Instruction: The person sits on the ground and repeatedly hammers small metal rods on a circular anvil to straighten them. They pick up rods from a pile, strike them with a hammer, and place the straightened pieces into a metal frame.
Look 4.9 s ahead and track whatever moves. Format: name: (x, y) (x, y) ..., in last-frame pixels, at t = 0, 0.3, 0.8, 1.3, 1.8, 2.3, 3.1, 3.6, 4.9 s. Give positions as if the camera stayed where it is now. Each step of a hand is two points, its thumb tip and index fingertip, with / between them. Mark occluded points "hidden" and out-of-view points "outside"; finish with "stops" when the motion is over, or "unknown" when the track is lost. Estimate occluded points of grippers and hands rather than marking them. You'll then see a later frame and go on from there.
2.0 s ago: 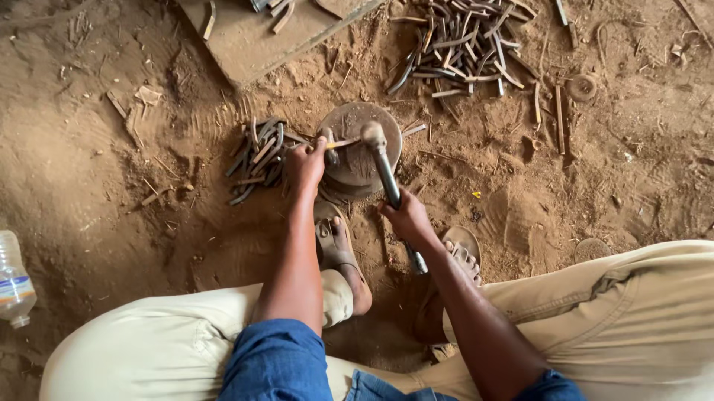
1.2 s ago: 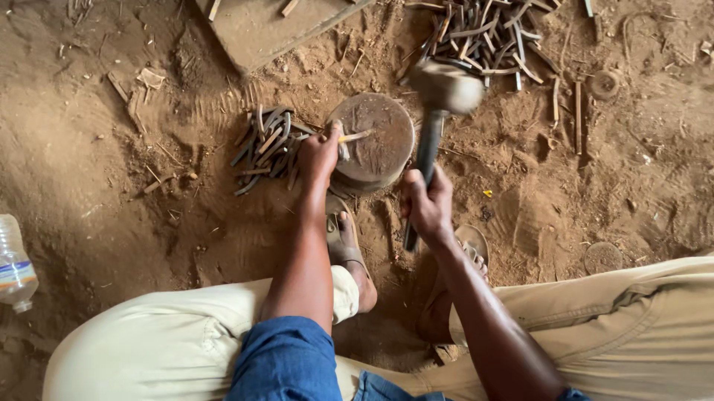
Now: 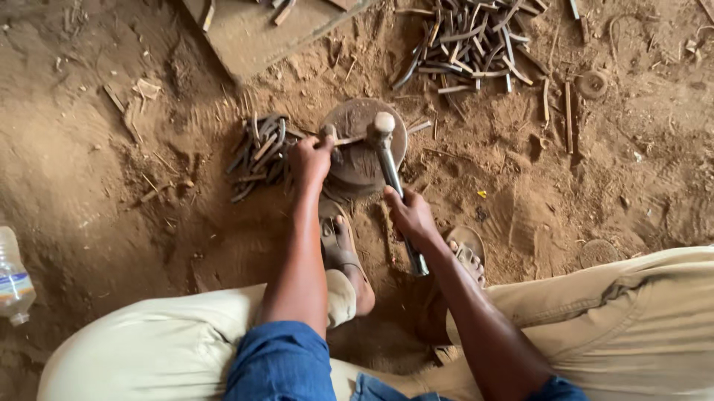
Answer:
metal hammer: (390, 173) (403, 166) (399, 165) (391, 157) (387, 177) (369, 212) (385, 159) (399, 153) (407, 156)
short bent metal rod: (348, 140) (334, 129) (282, 129) hidden hidden hidden hidden hidden hidden
short bent metal rod: (284, 12) (284, 12) (284, 12) (284, 12) (284, 12) (280, 9) (329, 122) (332, 134) (362, 156)
left hand: (333, 134)/(323, 143) (320, 131)/(313, 138) (268, 132)/(265, 139) (269, 131)/(252, 141) (281, 69)/(265, 60) (277, 28)/(268, 24) (315, 124)/(314, 120) (323, 134)/(321, 129) (364, 162)/(373, 186)
right hand: (389, 188)/(390, 200) (398, 185)/(402, 194) (393, 182)/(397, 191) (386, 175)/(398, 185) (384, 200)/(392, 206) (362, 230)/(373, 226) (377, 175)/(379, 185) (399, 169)/(388, 178) (403, 174)/(405, 182)

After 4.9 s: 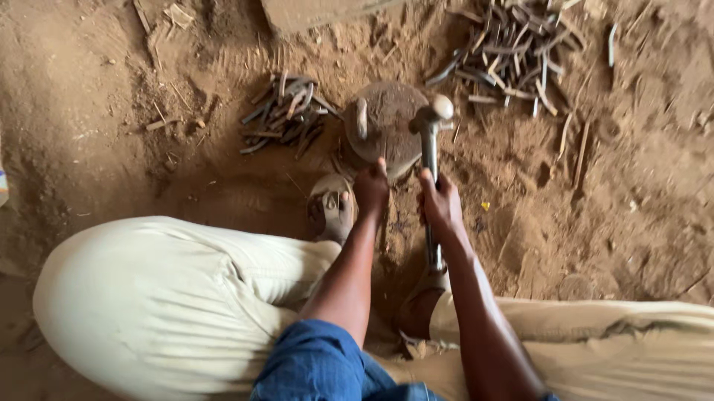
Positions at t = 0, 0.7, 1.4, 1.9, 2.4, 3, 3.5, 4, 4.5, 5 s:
metal hammer: (430, 158) (446, 144) (487, 134) (441, 163) (445, 146) (455, 140) (428, 181) (428, 164) (462, 141) (441, 170)
short bent metal rod: (382, 148) (385, 149) (385, 151) (388, 151) (388, 152) (393, 153) (384, 156) (384, 158) (387, 161) (377, 21)
left hand: (382, 154)/(384, 181) (385, 163)/(393, 180) (387, 166)/(395, 183) (388, 161)/(385, 170) (382, 162)/(386, 180) (386, 168)/(385, 175) (386, 174)/(385, 180) stops
right hand: (422, 175)/(420, 183) (440, 171)/(437, 175) (456, 180)/(454, 175) (432, 178)/(437, 189) (435, 176)/(432, 180) (445, 167)/(442, 168) (424, 192)/(430, 197) (424, 184)/(427, 191) (441, 177)/(440, 174) (435, 180)/(434, 192)

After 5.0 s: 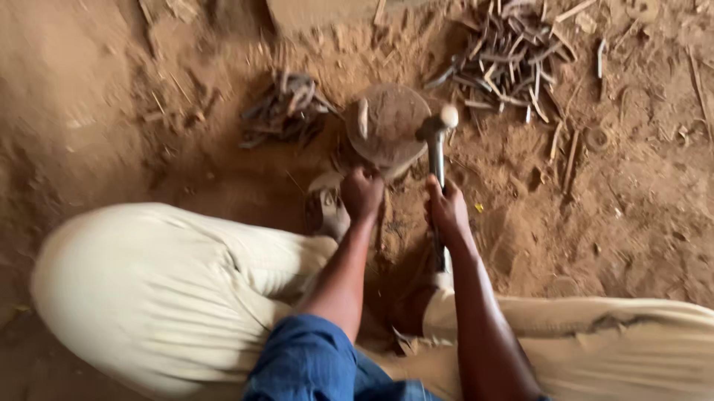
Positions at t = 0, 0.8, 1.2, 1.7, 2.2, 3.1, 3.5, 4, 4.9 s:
metal hammer: (436, 165) (416, 184) (401, 204) (403, 185) (405, 170) (379, 225) (399, 180) (413, 161) (407, 155)
short bent metal rod: (379, 12) (379, 12) (370, 24) (382, 29) (286, 75) (266, 77) stops
short bent metal rod: hidden outside outside outside outside outside (355, 61) (367, 118) (373, 117)
left hand: (378, 171)/(374, 174) (350, 67)/(344, 71) (365, 44)/(360, 53) (373, 44)/(377, 52) (289, 82)/(283, 84) (385, 11)/(374, 16) (342, 58)/(329, 59) (348, 110)/(341, 121) (357, 110)/(348, 130)
right hand: (430, 175)/(428, 187) (408, 192)/(413, 208) (393, 215)/(397, 226) (395, 195)/(401, 210) (399, 182)/(400, 194) (370, 235)/(377, 238) (392, 188)/(393, 194) (402, 173)/(404, 180) (402, 174)/(400, 179)

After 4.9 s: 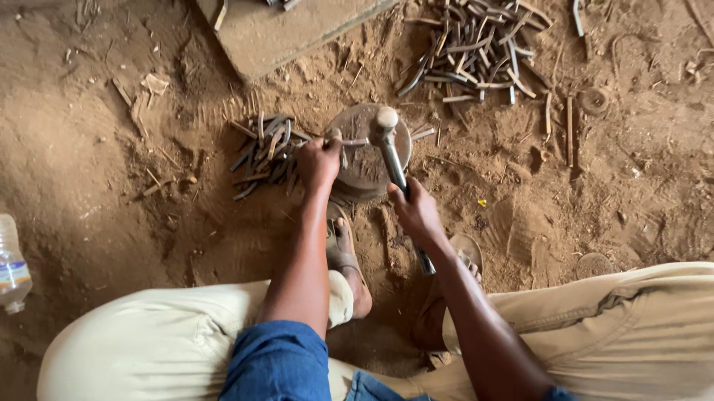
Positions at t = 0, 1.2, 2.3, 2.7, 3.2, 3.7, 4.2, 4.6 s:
metal hammer: (395, 169) (402, 149) (439, 138) (398, 170) (392, 169) (407, 154) (414, 152) (394, 164)
short bent metal rod: (351, 141) (351, 143) (351, 145) (352, 144) (350, 145) (360, 150) (369, 164) (373, 167)
left hand: (337, 136)/(333, 157) (337, 146)/(331, 161) (334, 140)/(334, 150) (335, 141)/(335, 152) (341, 139)/(336, 161) (346, 148)/(350, 167) (366, 176)/(383, 195) (375, 174)/(380, 197)
right hand: (393, 189)/(394, 194) (398, 173)/(399, 178) (432, 167)/(430, 169) (403, 184)/(405, 189) (395, 185)/(396, 199) (405, 178)/(405, 189) (412, 175)/(412, 181) (394, 180)/(399, 182)

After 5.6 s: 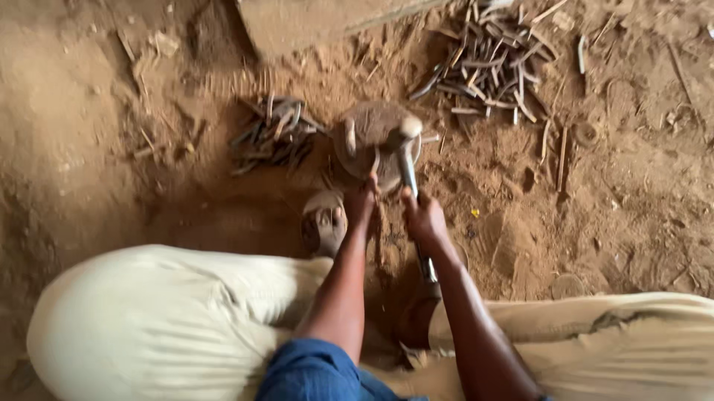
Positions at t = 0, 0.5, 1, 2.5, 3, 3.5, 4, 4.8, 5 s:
metal hammer: (408, 176) (426, 155) (428, 158) (414, 180) (429, 161) (398, 164) (395, 178) (388, 212) (382, 237)
short bent metal rod: (375, 163) (381, 164) (381, 167) (353, 141) (361, 142) (359, 140) (301, 118) hidden hidden
left hand: (372, 167)/(377, 180) (371, 174)/(363, 186) (380, 183)/(373, 195) (337, 124)/(327, 140) (340, 127)/(337, 146) (346, 131)/(335, 144) (281, 109)/(287, 125) (253, 46)/(231, 35) (234, 13)/(221, 6)
right hand: (405, 191)/(407, 195) (419, 180)/(417, 190) (423, 183)/(424, 192) (409, 192)/(409, 201) (423, 180)/(417, 188) (392, 183)/(397, 193) (391, 191)/(393, 201) (382, 227)/(388, 233) (374, 246)/(381, 248)

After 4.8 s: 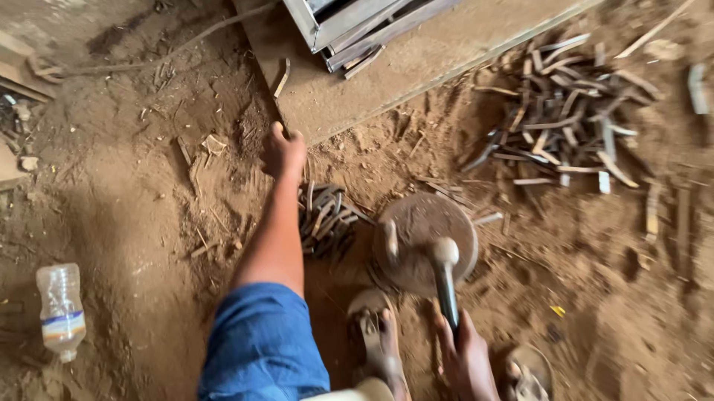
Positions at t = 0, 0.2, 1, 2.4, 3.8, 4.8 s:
metal hammer: (447, 299) (442, 324) (423, 308) (446, 270) (473, 265) (481, 265)
short bent metal rod: (282, 77) (278, 86) (294, 135) (401, 220) (422, 245) (425, 245)
left hand: (294, 132)/(274, 124) (277, 100)/(266, 94) (278, 143)/(281, 138) (384, 217)/(376, 218) (415, 258)/(422, 275) (420, 254)/(427, 271)
right hand: (441, 321)/(449, 323) (434, 338)/(442, 337) (417, 333)/(425, 325) (438, 284)/(436, 290) (466, 300)/(468, 298) (481, 294)/(478, 300)

